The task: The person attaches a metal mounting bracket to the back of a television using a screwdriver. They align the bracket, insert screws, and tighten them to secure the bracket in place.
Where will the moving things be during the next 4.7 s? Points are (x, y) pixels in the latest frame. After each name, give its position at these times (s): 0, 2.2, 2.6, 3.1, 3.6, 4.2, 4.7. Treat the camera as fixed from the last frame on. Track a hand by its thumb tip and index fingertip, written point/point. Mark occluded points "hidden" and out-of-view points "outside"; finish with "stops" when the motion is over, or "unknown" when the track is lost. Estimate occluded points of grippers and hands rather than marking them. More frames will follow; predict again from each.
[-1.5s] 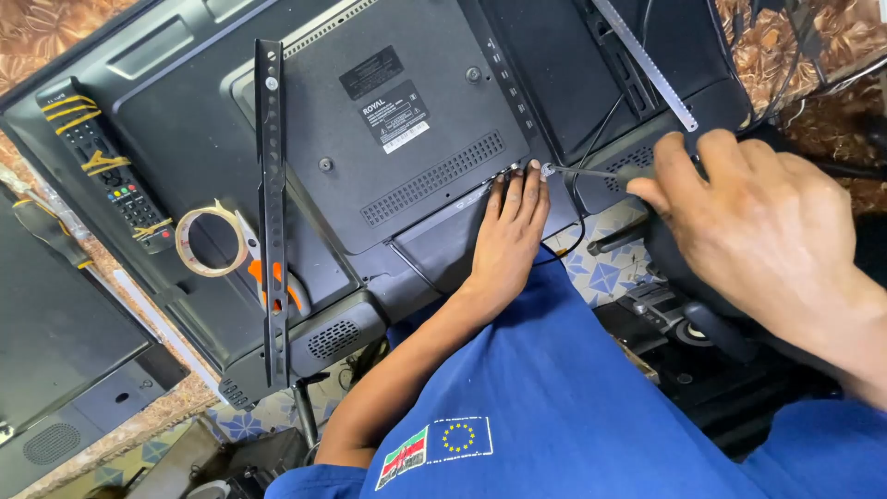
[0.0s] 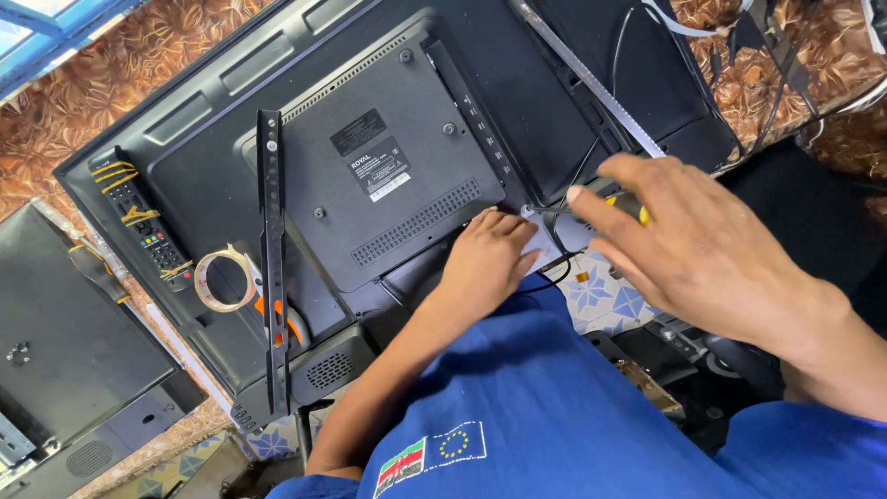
yellow and black screwdriver: (604, 201) (512, 252) hidden hidden hidden (366, 246) (376, 273)
black perforated metal mounting bracket: (273, 263) (276, 265) (278, 270) (275, 270) (276, 286) (276, 292) (269, 296)
left hand: (542, 253)/(535, 232) (356, 307)/(319, 277) (356, 307)/(321, 276) (350, 304)/(317, 272) (353, 316)/(315, 279) (357, 319)/(314, 282) (327, 314)/(314, 283)
right hand: (598, 236)/(585, 194) (487, 245)/(425, 202) (380, 283)/(339, 254) (370, 285)/(332, 254) (375, 283)/(336, 257) (379, 278)/(346, 253) (373, 284)/(340, 258)

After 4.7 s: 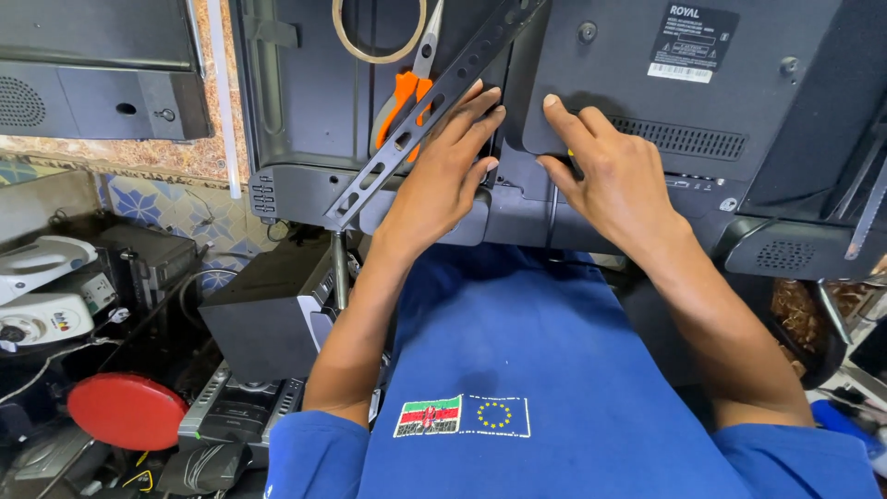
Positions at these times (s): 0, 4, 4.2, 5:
black perforated metal mounting bracket: (457, 78) (476, 46) stops
left hand: (495, 155)/(509, 106) (645, 162)/(658, 134) (641, 159)/(657, 138) (648, 149)/(665, 137)

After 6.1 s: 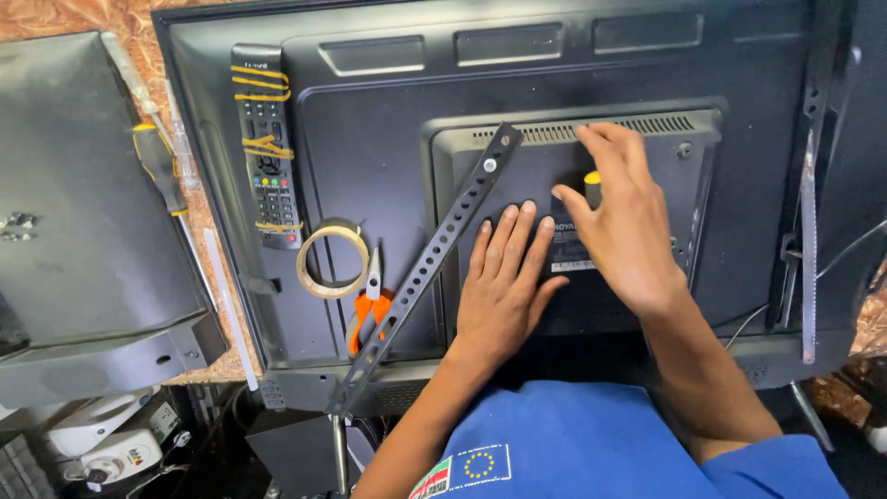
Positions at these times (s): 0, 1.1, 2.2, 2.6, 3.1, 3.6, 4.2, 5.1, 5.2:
yellow and black screwdriver: (593, 191) (651, 177) (754, 203) (755, 222) (751, 226) (763, 233) (778, 257) outside outside
left hand: (567, 272)/(550, 220) (536, 239)/(534, 221) (485, 109)/(497, 108) (474, 111)/(491, 89) (484, 115)/(499, 97) (554, 164)/(582, 127) (599, 238)/(586, 164) (621, 228)/(588, 159) (628, 226)/(590, 160)
right hand: (561, 188)/(576, 131) (597, 183)/(617, 129) (695, 153)/(707, 163) (686, 157)/(706, 177) (683, 158)/(705, 178) (689, 150)/(712, 178) (687, 150)/(705, 178) outside outside

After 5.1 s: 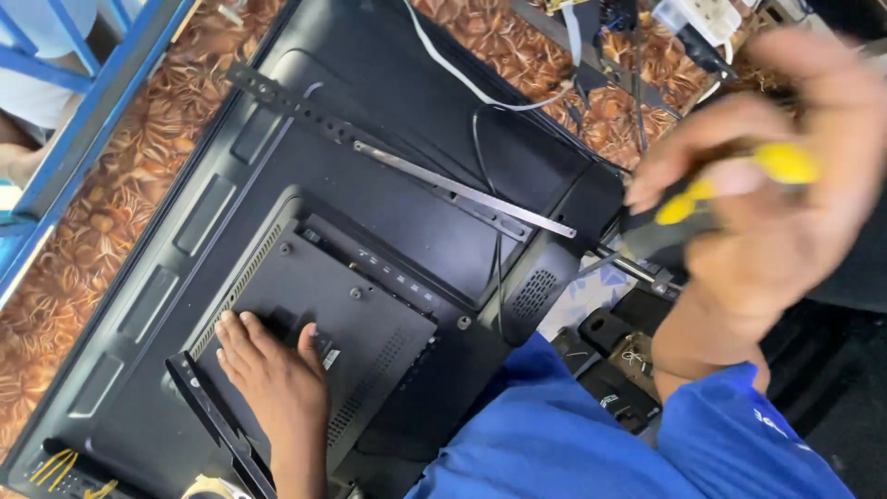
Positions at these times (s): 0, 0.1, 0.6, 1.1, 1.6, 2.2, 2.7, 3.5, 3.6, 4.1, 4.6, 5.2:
yellow and black screwdriver: (658, 229) (747, 220) (801, 112) (772, 119) (748, 128) (746, 124) (795, 155) (775, 235) (784, 213) (749, 149) stops
white ribbon cable: (464, 83) (464, 83) (464, 83) (464, 83) (464, 83) (464, 83) (464, 83) (464, 83) (464, 83) (464, 83) (486, 22) (467, 37)
left hand: (312, 327)/(243, 316) (311, 324)/(244, 316) (309, 308)/(248, 309) (319, 312)/(274, 302) (331, 322)/(305, 306) (324, 327)/(300, 314) (344, 338)/(338, 319) (561, 246)/(577, 237) (563, 205)/(578, 201) (562, 117)/(580, 115) (524, 64)/(543, 55) (534, 80)/(560, 65)
right hand: (733, 188)/(668, 141) (863, 188)/(793, 149) (881, 98)/(877, 108) (832, 92)/(833, 110) (806, 98)/(811, 114) (792, 93)/(805, 109) outside/(883, 145) outside outside (813, 145)/(803, 157) (828, 140)/(815, 155) (827, 135)/(813, 153)

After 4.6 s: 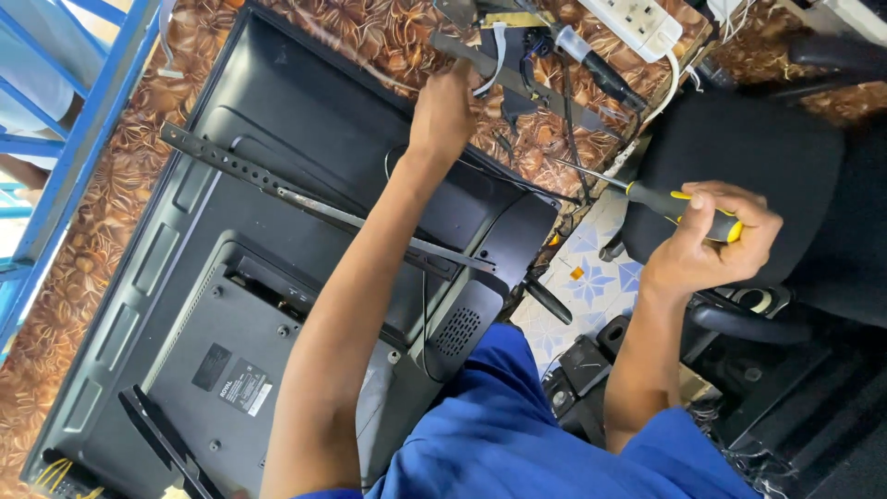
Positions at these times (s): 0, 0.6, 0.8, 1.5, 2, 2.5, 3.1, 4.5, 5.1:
yellow and black screwdriver: (647, 197) (641, 197) (640, 202) (624, 281) (591, 304) (562, 303) (571, 305) (292, 312) (261, 274)
black perforated metal mounting bracket: (177, 457) (177, 457) (177, 457) (177, 457) (177, 457) (177, 457) (177, 457) (196, 487) (203, 459)
white ribbon cable: (381, 76) (379, 85) (380, 85) (403, 91) stops
small screw: hidden hidden hidden (367, 239) (346, 277) (350, 255) (329, 299) (217, 338) (210, 304)
left hand: (457, 98)/(472, 89) (467, 112)/(492, 96) (477, 120)/(495, 99) (361, 248)/(364, 239) (345, 282)/(344, 274) (367, 319)/(368, 312) (321, 303)/(321, 297) (110, 423)/(95, 390) (135, 388)/(128, 378)
right hand: (707, 192)/(713, 200) (702, 187)/(708, 200) (712, 199)/(719, 207) (751, 343)/(747, 292) (719, 365)/(714, 315) (682, 375)/(687, 315) (698, 362)/(697, 308) (286, 306)/(308, 287) (241, 263)/(273, 242)

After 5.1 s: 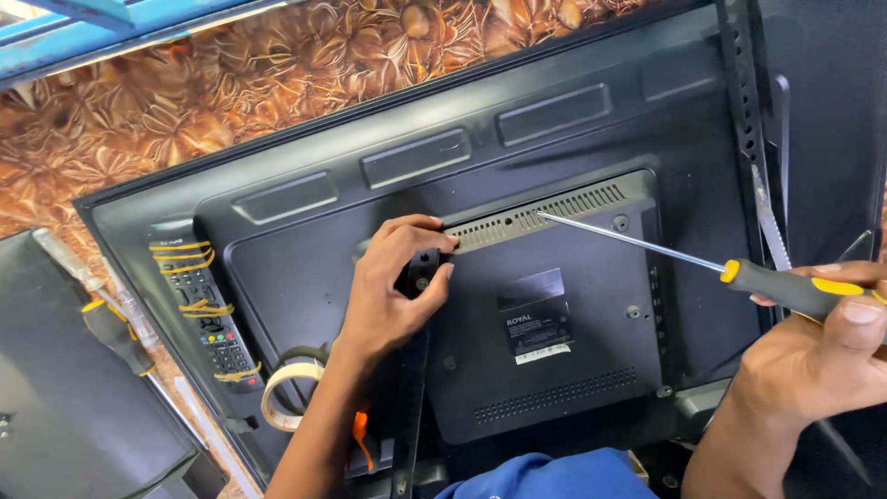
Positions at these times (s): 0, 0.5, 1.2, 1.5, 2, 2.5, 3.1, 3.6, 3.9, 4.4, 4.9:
yellow and black screwdriver: (753, 279) (750, 262) (733, 264) (705, 251) (693, 247) (654, 252) (617, 271) (573, 316) (571, 321) (570, 302) (564, 305)
black perforated metal mounting bracket: (413, 374) (416, 364) (419, 366) (419, 371) (419, 371) (414, 372) (411, 373) (406, 378) (408, 380) (409, 388) (411, 394)
small screw: (541, 213) (535, 209) (518, 220) (518, 219) (513, 214) (497, 217) (484, 222) (477, 227) (476, 229) hidden hidden
left hand: (449, 267)/(453, 250) (445, 262)/(446, 245) (437, 264)/(441, 248) (435, 264)/(440, 248) (433, 266)/(439, 251) (434, 266)/(438, 251) (433, 267)/(434, 251) (432, 269)/(432, 251) (433, 271)/(434, 252) (436, 277)/(436, 256) (434, 277)/(435, 260)
right hand: (847, 291)/(840, 275) (840, 265)/(834, 252) (852, 264)/(820, 261) (798, 243)/(801, 228) (781, 237)/(780, 222) (720, 265)/(800, 214) (659, 304)/(725, 274) (591, 401)/(616, 376) (585, 400)/(608, 370) (611, 385)/(591, 328) (564, 354)/(618, 314)

